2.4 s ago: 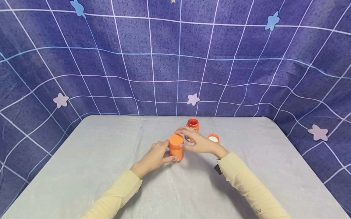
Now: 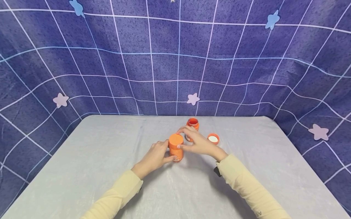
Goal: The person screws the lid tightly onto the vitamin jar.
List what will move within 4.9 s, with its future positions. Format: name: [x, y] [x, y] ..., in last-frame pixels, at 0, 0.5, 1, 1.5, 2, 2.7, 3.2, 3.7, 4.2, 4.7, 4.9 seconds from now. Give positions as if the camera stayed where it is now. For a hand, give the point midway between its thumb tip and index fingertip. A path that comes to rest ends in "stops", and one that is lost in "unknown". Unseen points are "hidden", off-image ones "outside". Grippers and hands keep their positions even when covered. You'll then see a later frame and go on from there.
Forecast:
orange vitamin jar: [177, 153] [176, 152] [171, 149] [161, 143] [154, 140] [150, 139] stops
orange screw lid: [176, 141] [175, 140] [171, 137] [160, 132] [152, 129] [148, 128] stops
orange lid with white liner: [213, 139] [213, 139] [213, 139] [213, 139] [213, 139] [213, 139] [212, 138] [211, 138] [211, 136] [211, 133] [210, 132]
left hand: [170, 151] [170, 152] [165, 150] [156, 144] [149, 141] [144, 139] [145, 128] [159, 125] [170, 130] [178, 133] [180, 133]
right hand: [174, 141] [175, 138] [182, 131] [194, 124] [203, 124] [208, 132] [208, 136] [208, 139] [207, 137] [205, 134] [206, 133]

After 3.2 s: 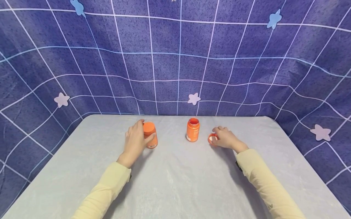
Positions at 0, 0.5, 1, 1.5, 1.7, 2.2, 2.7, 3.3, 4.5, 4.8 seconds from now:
orange vitamin jar with white text: [193, 131] [193, 131] [193, 131] [193, 131] [193, 131] [193, 131] [192, 130] [192, 131] [189, 139] [188, 141]
orange lid with white liner: [213, 139] [212, 138] [212, 136] [212, 134] [211, 133] [209, 132] [208, 131] [208, 130] [204, 129] [203, 130]
left hand: [146, 128] [160, 125] [171, 130] [179, 133] [181, 133] [185, 131] [188, 128] [188, 129] [185, 138] [184, 139]
right hand: [209, 136] [209, 139] [208, 137] [206, 134] [206, 133] [205, 133] [205, 132] [204, 131] [200, 130] [199, 131]

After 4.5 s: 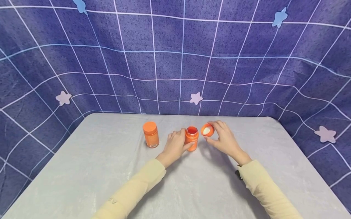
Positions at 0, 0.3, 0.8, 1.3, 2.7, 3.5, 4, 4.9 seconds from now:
orange vitamin jar with white text: [192, 140] [191, 142] [190, 144] [188, 146] stops
orange lid with white liner: [207, 130] [206, 131] [203, 132] [201, 133] [195, 132] [190, 134] stops
left hand: [186, 138] [185, 139] [184, 142] [183, 143] [183, 146] stops
right hand: [203, 130] [201, 131] [199, 134] [198, 134] [193, 134] [187, 137] unknown

